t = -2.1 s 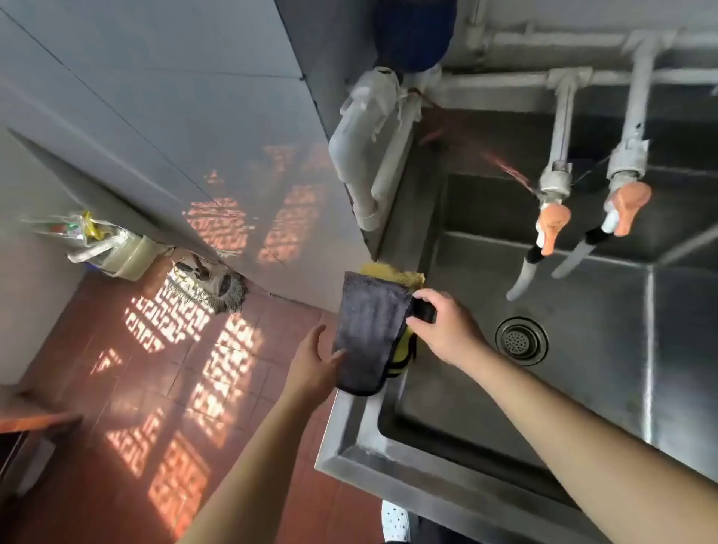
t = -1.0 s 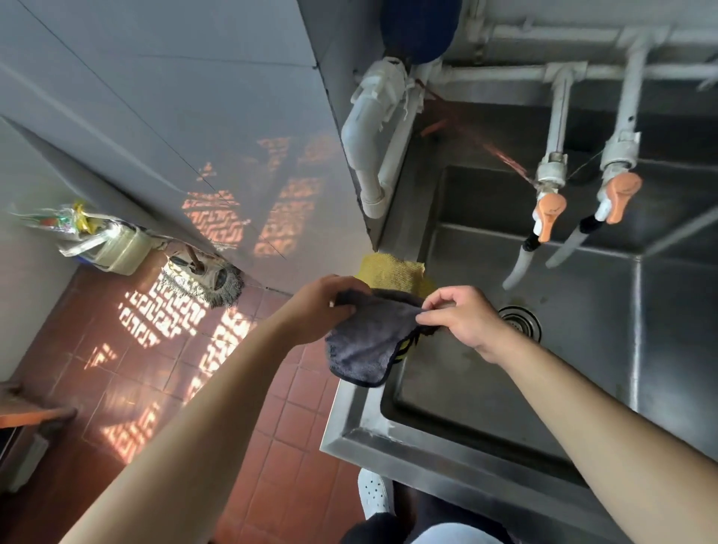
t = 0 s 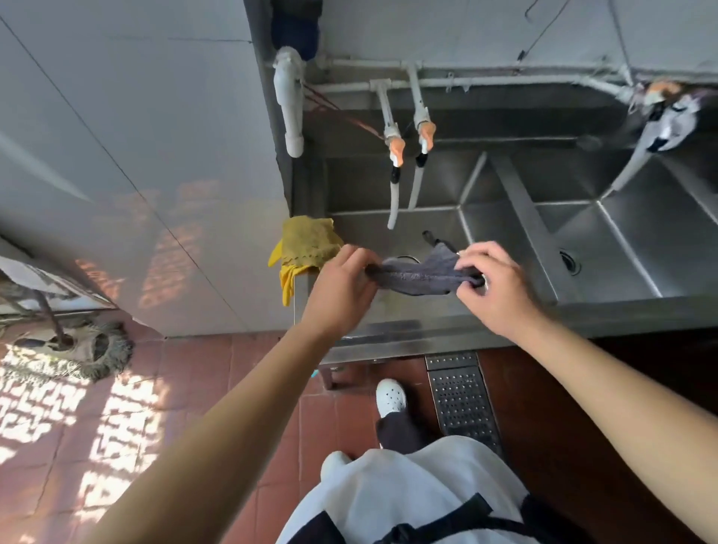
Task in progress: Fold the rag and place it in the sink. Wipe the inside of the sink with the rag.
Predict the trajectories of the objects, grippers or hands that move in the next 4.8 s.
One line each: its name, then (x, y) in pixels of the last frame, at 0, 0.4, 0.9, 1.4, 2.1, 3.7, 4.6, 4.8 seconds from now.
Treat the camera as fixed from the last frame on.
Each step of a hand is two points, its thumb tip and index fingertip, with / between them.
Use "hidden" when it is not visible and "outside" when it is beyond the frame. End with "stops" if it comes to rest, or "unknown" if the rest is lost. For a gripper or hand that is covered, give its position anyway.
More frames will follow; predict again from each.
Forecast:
dark gray rag with yellow lining: (423, 275) (409, 351) (397, 344) (400, 346) (424, 292) (359, 223) (362, 327) (367, 331)
left hand: (372, 287)/(377, 271) (376, 382)/(376, 372) (366, 328)/(359, 315) (383, 359)/(396, 327) (401, 302)/(405, 290) (358, 244)/(344, 233) (393, 337)/(372, 323) (397, 338)/(375, 338)
right hand: (466, 287)/(456, 275) (450, 379)/(443, 372) (425, 328)/(422, 326) (418, 328)/(410, 313) (438, 286)/(430, 274) (425, 281)/(434, 264) (421, 313)/(426, 299) (421, 315)/(426, 306)

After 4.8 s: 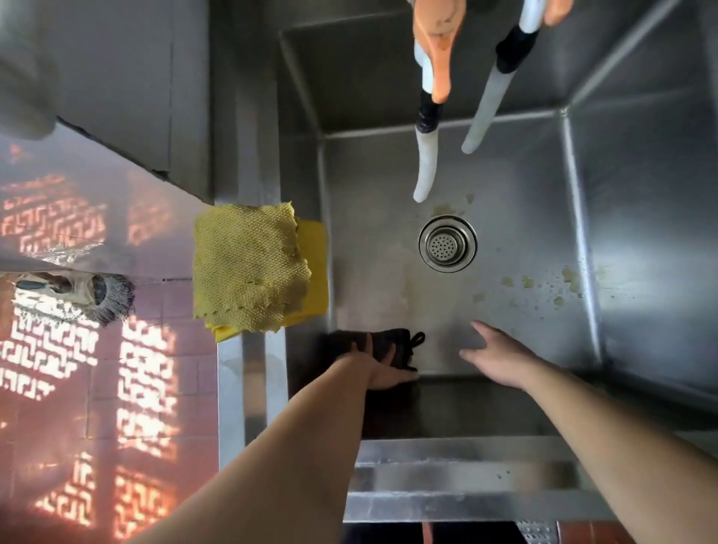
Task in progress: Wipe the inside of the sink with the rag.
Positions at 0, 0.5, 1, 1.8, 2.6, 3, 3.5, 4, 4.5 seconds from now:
dark gray rag with yellow lining: (376, 348) (364, 357) (377, 359) (424, 324) (431, 179) (500, 244) (463, 152) (500, 232) (521, 135)
left hand: (418, 376)/(389, 350) (399, 398)/(390, 364) (406, 408)/(379, 375) (369, 302)/(362, 265) (378, 284)/(360, 254) (408, 273)/(386, 248) stops
right hand: (460, 348)/(471, 318) (401, 367)/(397, 340) (384, 373)/(360, 360) (429, 351)/(399, 338) (421, 196)/(413, 167) (478, 256)/(481, 225) (464, 167)/(441, 134) (482, 260)/(465, 237) (494, 152)/(496, 127)

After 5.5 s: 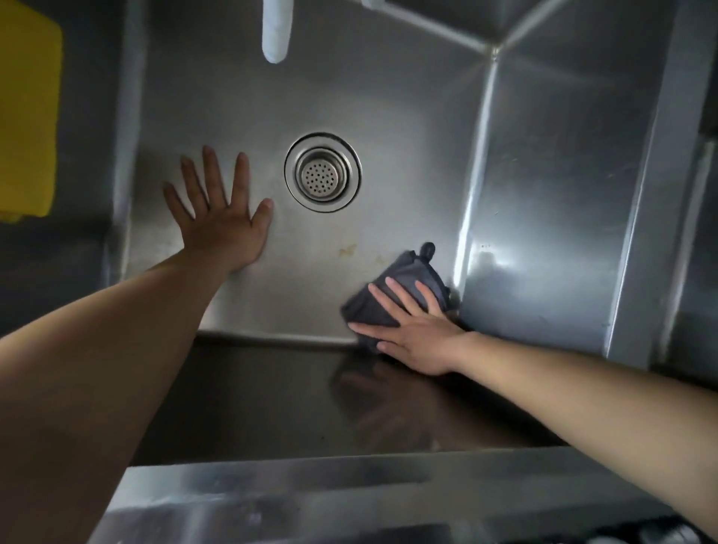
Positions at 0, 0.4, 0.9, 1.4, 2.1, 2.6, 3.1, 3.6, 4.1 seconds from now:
dark gray rag with yellow lining: (401, 301) (353, 199) (360, 276) (202, 266) (420, 308) (435, 317) (426, 302) (442, 276) (465, 310)
left hand: (268, 203)/(240, 160) (267, 203)/(241, 160) (218, 222)/(225, 165) (125, 255)/(140, 194) (250, 299)/(258, 259) (428, 323)/(416, 299) (427, 330)/(454, 278) (443, 301)/(432, 256) (465, 296)/(465, 285)
right hand: (377, 340)/(353, 320) (315, 232)/(298, 202) (351, 326)/(318, 318) (204, 333)/(165, 322) (399, 354)/(380, 344) (635, 301)/(693, 249) (651, 223)/(687, 201) (650, 223)/(691, 200) (648, 224)/(682, 202)

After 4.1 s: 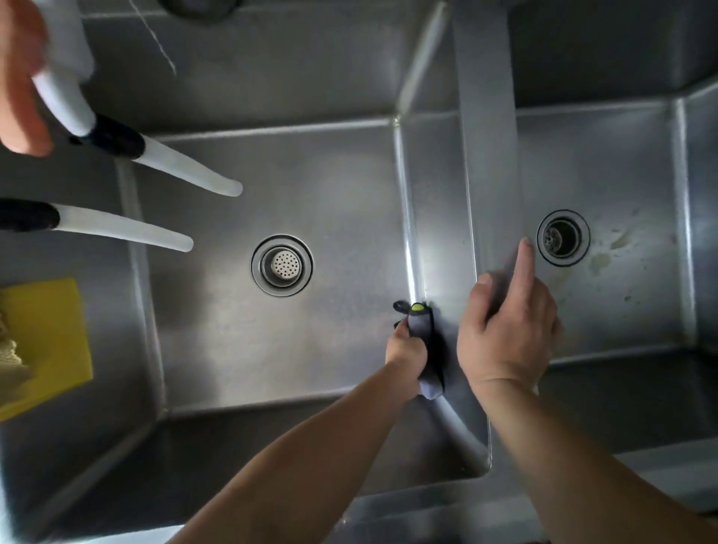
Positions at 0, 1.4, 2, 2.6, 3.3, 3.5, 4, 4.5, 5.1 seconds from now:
dark gray rag with yellow lining: (423, 345) (416, 365) (402, 368) (357, 400) (421, 469) (335, 518) outside outside outside
left hand: (415, 336)/(424, 320) (382, 367)/(435, 325) (387, 373)/(405, 349) (345, 405)/(363, 406) (373, 478)/(434, 466) outside/(357, 539) outside/(259, 523) outside outside
right hand: (487, 279)/(529, 244) (487, 280)/(513, 240) (467, 425)/(513, 385) (467, 419)/(522, 383) (473, 423)/(522, 383) (469, 422)/(520, 381) (467, 441)/(511, 393) outside outside

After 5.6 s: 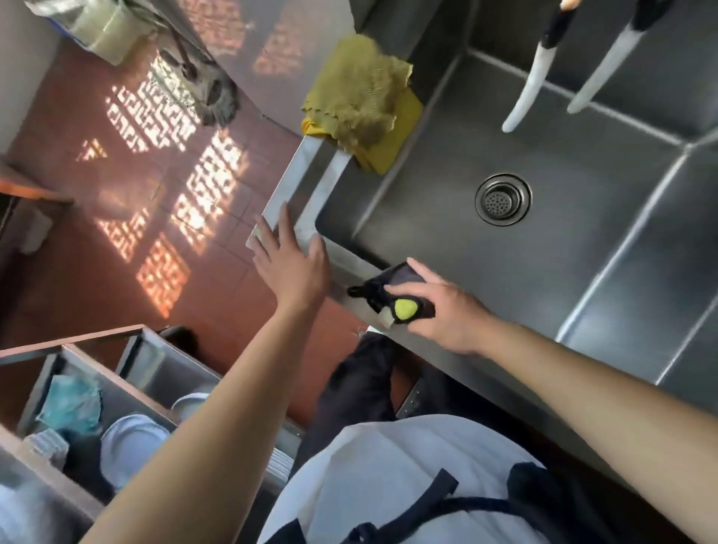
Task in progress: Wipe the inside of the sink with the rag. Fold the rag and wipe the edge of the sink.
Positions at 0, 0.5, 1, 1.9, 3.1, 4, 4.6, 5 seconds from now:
dark gray rag with yellow lining: (401, 295) (463, 317) (465, 301) (373, 245) (397, 235) (531, 342) (455, 316) (574, 412)
left hand: (313, 237)/(285, 206) (337, 227)/(309, 205) (337, 231)/(310, 204) (347, 238)/(310, 203) (350, 238)/(310, 203) (349, 237)/(312, 207) (357, 349)/(345, 297) (366, 359)/(361, 313)
right hand: (410, 329)/(387, 291) (440, 295)/(423, 293) (470, 297)/(455, 298) (358, 238)/(369, 257) (391, 257)/(372, 247) (530, 350)/(525, 351) (445, 349)/(420, 303) (541, 438)/(548, 384)

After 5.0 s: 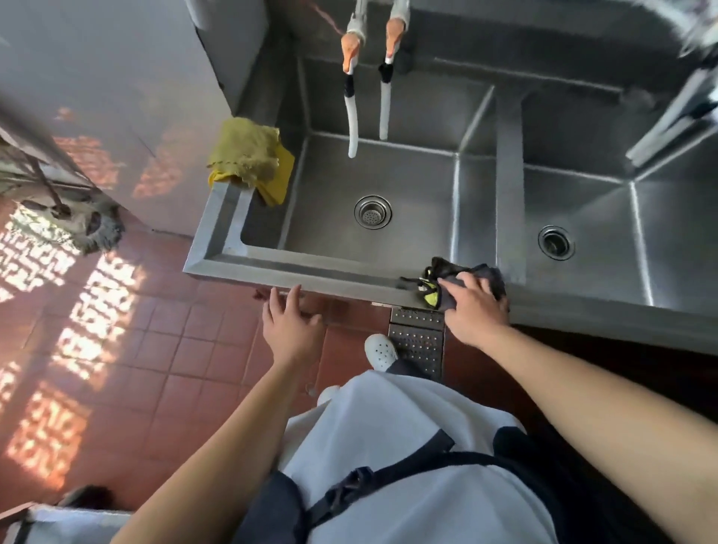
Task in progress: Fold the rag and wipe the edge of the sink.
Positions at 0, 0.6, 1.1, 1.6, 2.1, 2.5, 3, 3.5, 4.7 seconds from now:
dark gray rag with yellow lining: (460, 285) (524, 319) (656, 314) (661, 293) (549, 307) (535, 308) (534, 310) (561, 301) (611, 249)
left hand: (313, 317)/(297, 286) (470, 338)/(464, 297) (646, 325)/(626, 284) (610, 274)/(658, 263) (495, 303)/(509, 303) (497, 326)/(473, 321) (499, 322)/(484, 311) (538, 305)/(534, 270) (544, 220)/(531, 189)
right hand: (452, 312)/(440, 280) (537, 322)/(532, 308) (691, 317)/(671, 285) (673, 291)/(661, 280) (593, 344)/(586, 341) (580, 311)/(597, 306) (569, 308)/(581, 307) (598, 299)/(592, 285) (619, 245)/(616, 235)

